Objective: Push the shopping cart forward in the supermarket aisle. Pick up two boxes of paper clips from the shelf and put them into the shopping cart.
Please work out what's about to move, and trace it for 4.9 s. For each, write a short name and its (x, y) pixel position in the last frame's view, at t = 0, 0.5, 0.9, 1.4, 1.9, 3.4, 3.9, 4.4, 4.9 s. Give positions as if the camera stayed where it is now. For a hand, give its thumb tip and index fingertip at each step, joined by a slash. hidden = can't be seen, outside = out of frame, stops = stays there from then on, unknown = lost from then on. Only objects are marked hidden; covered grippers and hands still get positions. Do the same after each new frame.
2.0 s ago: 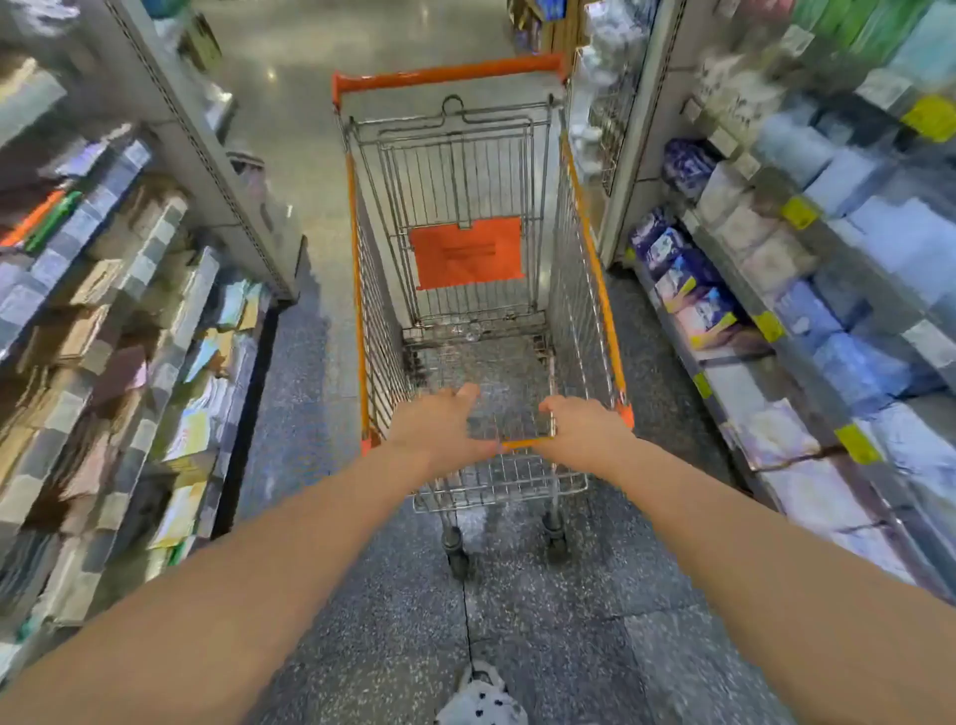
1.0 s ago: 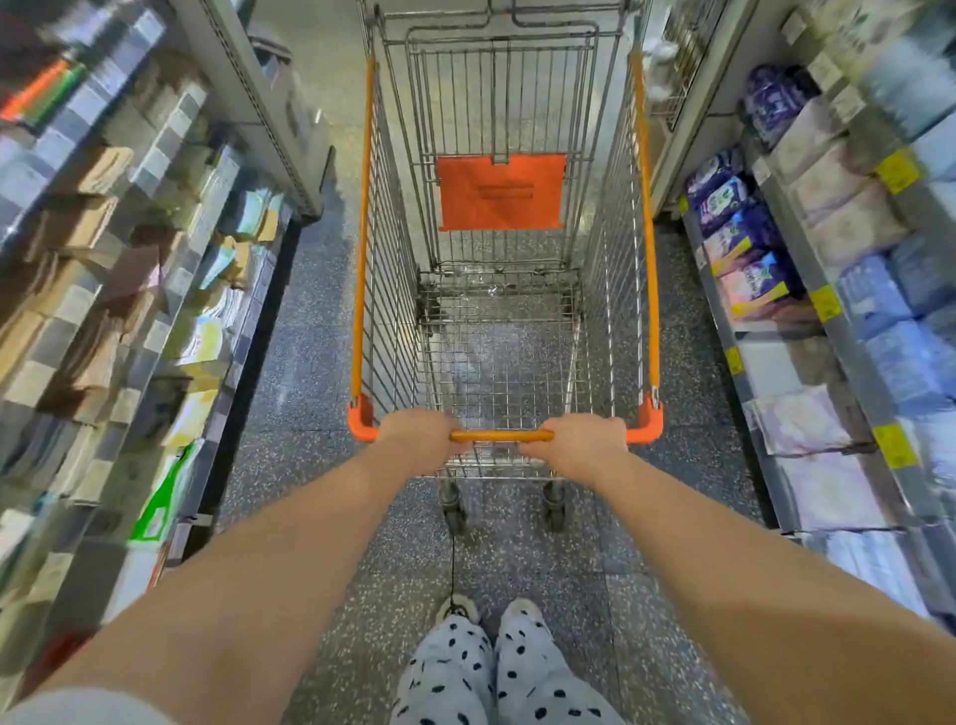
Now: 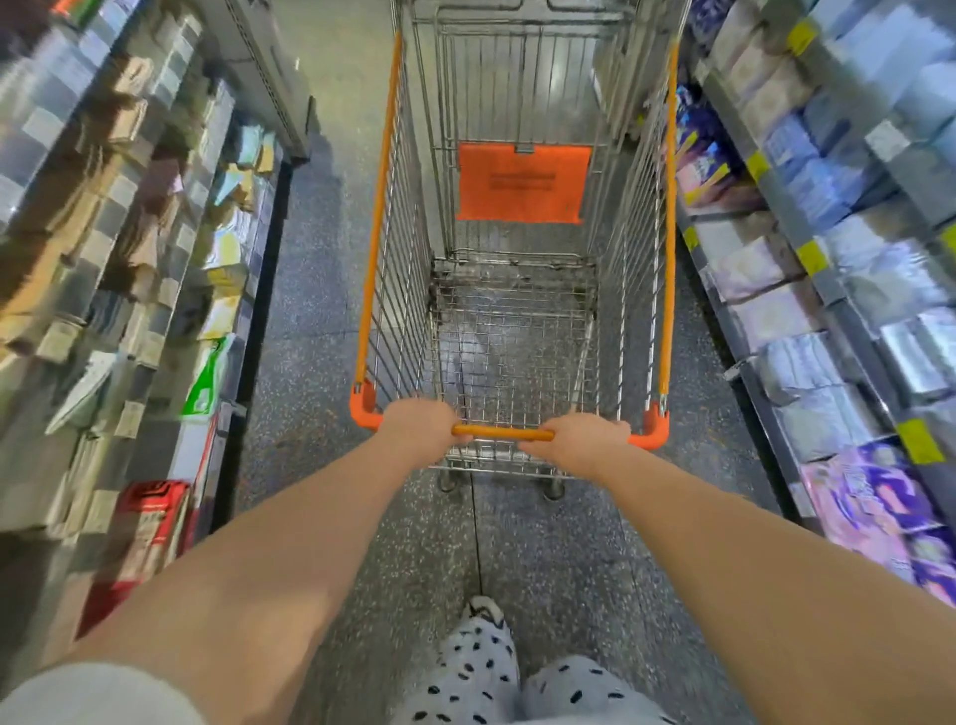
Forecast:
wire shopping cart with orange trim: (514, 254) (536, 354) (553, 456) (548, 608) outside outside stops
left hand: (473, 433)/(441, 440) (532, 654)/(490, 658) outside outside outside unknown
right hand: (515, 438)/(542, 452) (599, 668)/(617, 659) outside outside outside unknown

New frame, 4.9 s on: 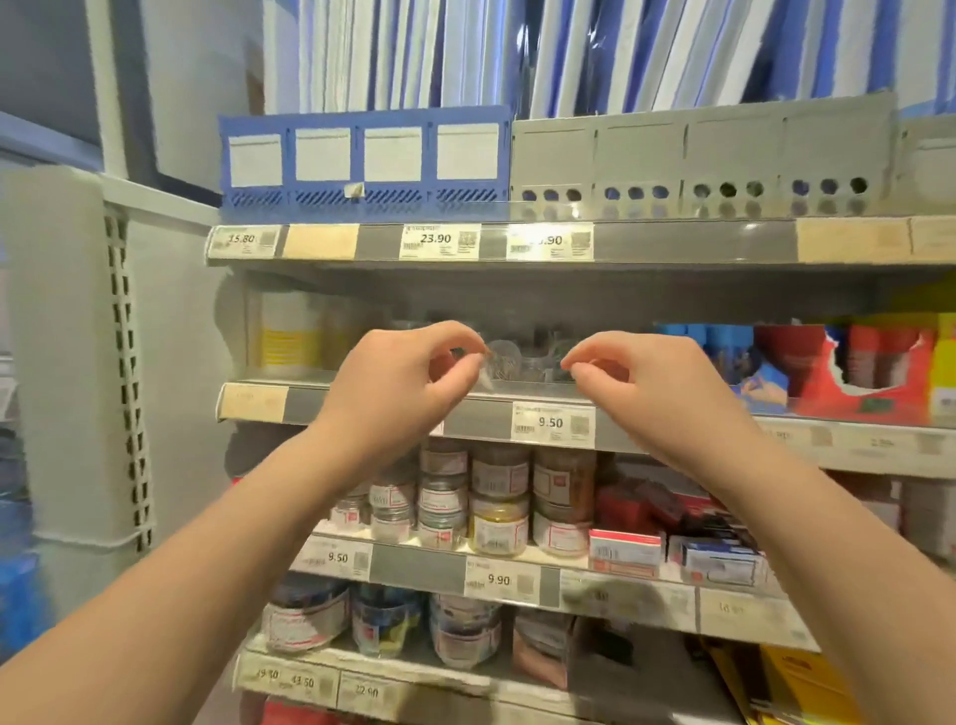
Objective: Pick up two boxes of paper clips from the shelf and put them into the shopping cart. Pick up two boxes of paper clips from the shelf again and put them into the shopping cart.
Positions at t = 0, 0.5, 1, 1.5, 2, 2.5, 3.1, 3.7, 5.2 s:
clear round tub of paper clips: hidden (497, 363) (499, 357) (558, 356) (794, 533) hidden hidden hidden hidden
clear round tub of paper clips: hidden (533, 369) (539, 363) (615, 338) outside hidden hidden hidden hidden
left hand: (479, 352)/(488, 350) (517, 360)/(510, 300) (511, 362)/(525, 338) (579, 362)/(587, 330) (851, 509)/(864, 459) unknown
right hand: (576, 361)/(554, 366) (506, 375)/(498, 321) (520, 382)/(517, 344) (581, 372)/(582, 308) (861, 617)/(846, 439) unknown

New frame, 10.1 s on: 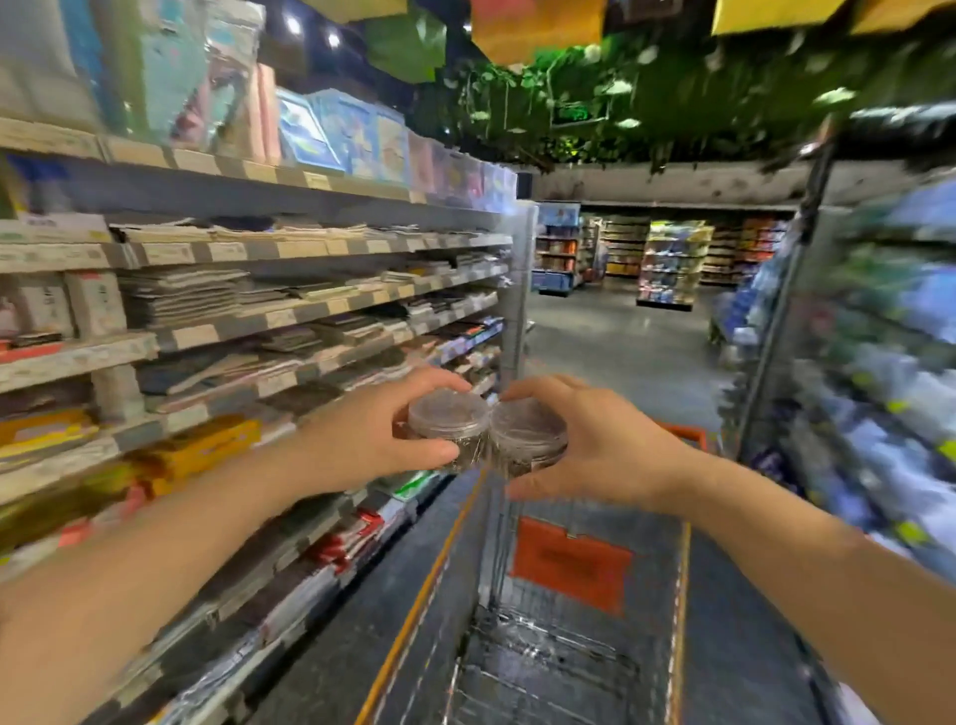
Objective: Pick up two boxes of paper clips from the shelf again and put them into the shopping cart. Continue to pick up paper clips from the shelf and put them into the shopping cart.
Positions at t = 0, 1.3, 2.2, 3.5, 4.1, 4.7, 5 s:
clear round tub of silver paper clips: (448, 429) (538, 629) (516, 713) hidden hidden hidden hidden
clear round tub of silver paper clips: (527, 437) (563, 640) outside hidden hidden hidden hidden
left hand: (464, 445)/(478, 388) (541, 638)/(543, 610) (534, 702)/(532, 676) (293, 326)/(308, 342) outside outside outside
right hand: (501, 486)/(493, 386) (552, 647)/(569, 613) (538, 707)/(549, 686) (339, 323)/(348, 338) outside outside outside

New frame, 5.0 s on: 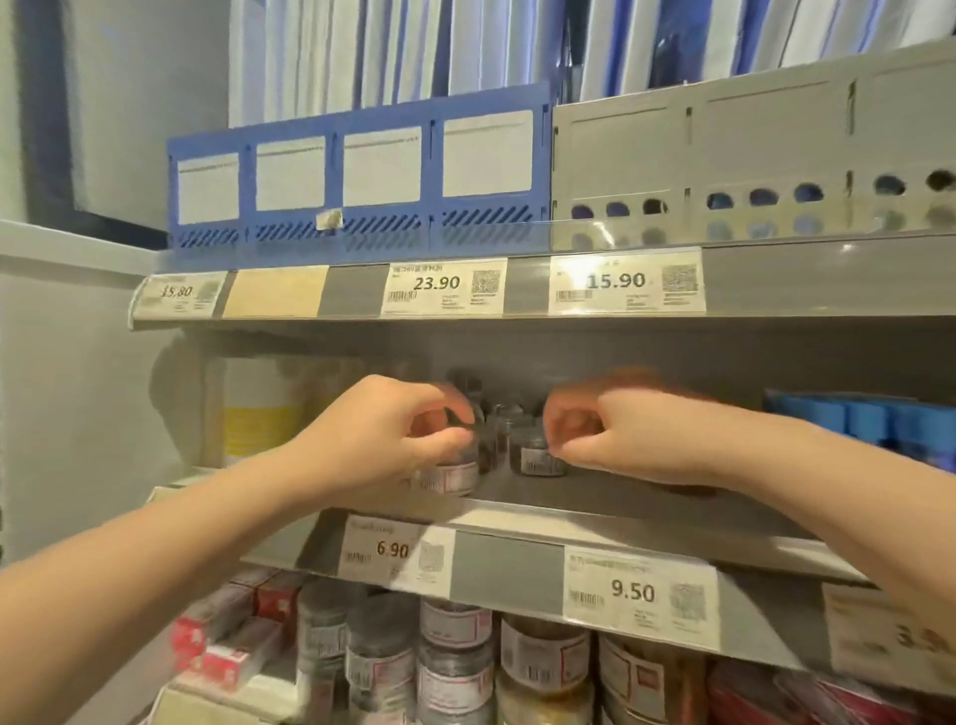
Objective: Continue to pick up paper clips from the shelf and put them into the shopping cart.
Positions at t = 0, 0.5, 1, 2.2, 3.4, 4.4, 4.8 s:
clear paper clip tub with white label: (538, 451) (533, 449) (555, 443) hidden hidden hidden hidden
left hand: (476, 435)/(482, 424) (481, 487)/(503, 437) (495, 484)/(490, 430) unknown
right hand: (546, 442)/(565, 456) (511, 486)/(490, 417) (520, 479)/(513, 422) unknown

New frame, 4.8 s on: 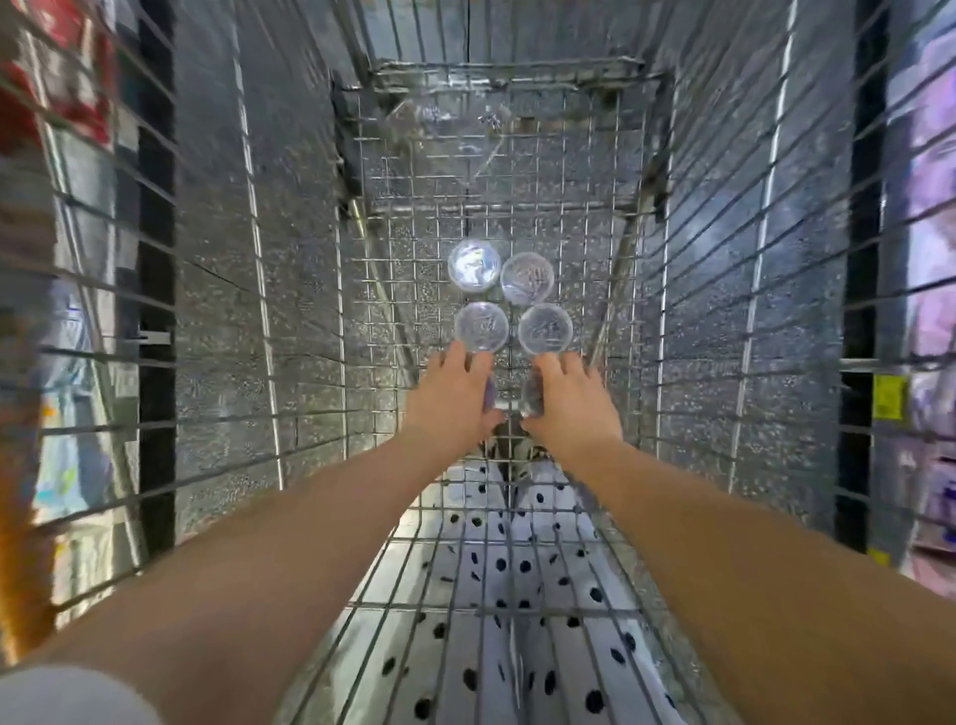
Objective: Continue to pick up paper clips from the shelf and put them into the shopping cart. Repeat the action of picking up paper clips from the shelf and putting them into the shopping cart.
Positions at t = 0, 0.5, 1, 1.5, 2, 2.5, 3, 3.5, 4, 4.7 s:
left hand: (506, 409)/(486, 362) (516, 367)/(502, 300) unknown
right hand: (528, 419)/(536, 362) (551, 373)/(571, 306) unknown

